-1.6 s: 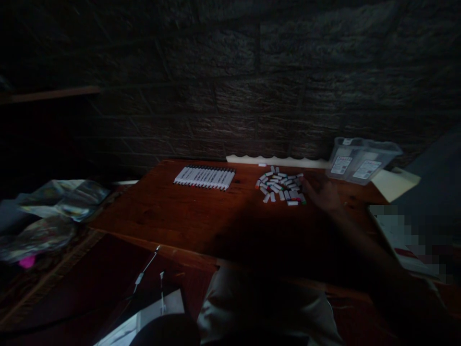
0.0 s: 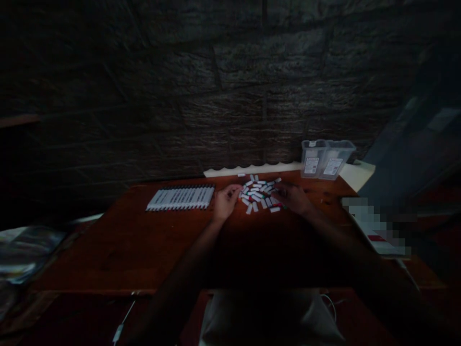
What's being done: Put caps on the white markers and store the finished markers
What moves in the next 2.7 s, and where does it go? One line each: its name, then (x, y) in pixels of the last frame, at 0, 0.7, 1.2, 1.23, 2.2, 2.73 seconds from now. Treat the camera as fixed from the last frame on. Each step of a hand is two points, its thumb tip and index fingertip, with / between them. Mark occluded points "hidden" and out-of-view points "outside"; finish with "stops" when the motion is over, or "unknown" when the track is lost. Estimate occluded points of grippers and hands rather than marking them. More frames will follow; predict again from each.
left hand: (241, 189)/(242, 189) (241, 189)/(242, 189) (240, 188)/(238, 201) stops

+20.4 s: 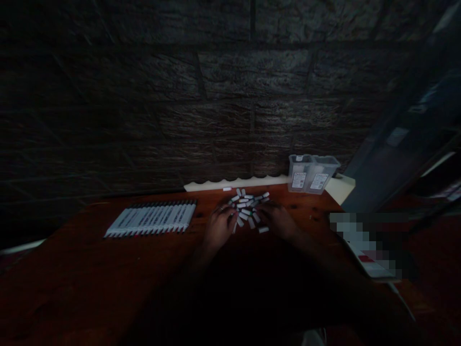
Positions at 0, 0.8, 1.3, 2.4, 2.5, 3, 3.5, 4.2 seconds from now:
left hand: (238, 215)/(239, 215) (244, 231)/(241, 224) (237, 222)/(240, 219) (243, 218)/(246, 215) (242, 217)/(245, 213) (241, 219)/(246, 217) (199, 213)/(195, 212) (200, 216)/(198, 213)

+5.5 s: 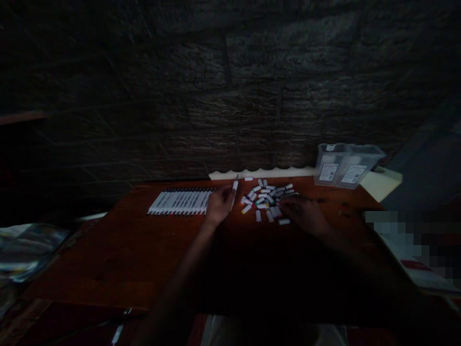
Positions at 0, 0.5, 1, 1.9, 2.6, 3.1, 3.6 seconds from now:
white marker: (234, 190) (254, 196) (254, 197) (246, 194) stops
left hand: (236, 191)/(236, 188) (253, 196)/(255, 186) (253, 196)/(255, 183) (245, 186)/(249, 183) stops
right hand: (283, 205)/(280, 204) (280, 210)/(274, 209) (280, 209)/(277, 207) (284, 222)/(276, 215) (284, 217)/(275, 216) (289, 201)/(286, 200) (287, 212)/(280, 210)

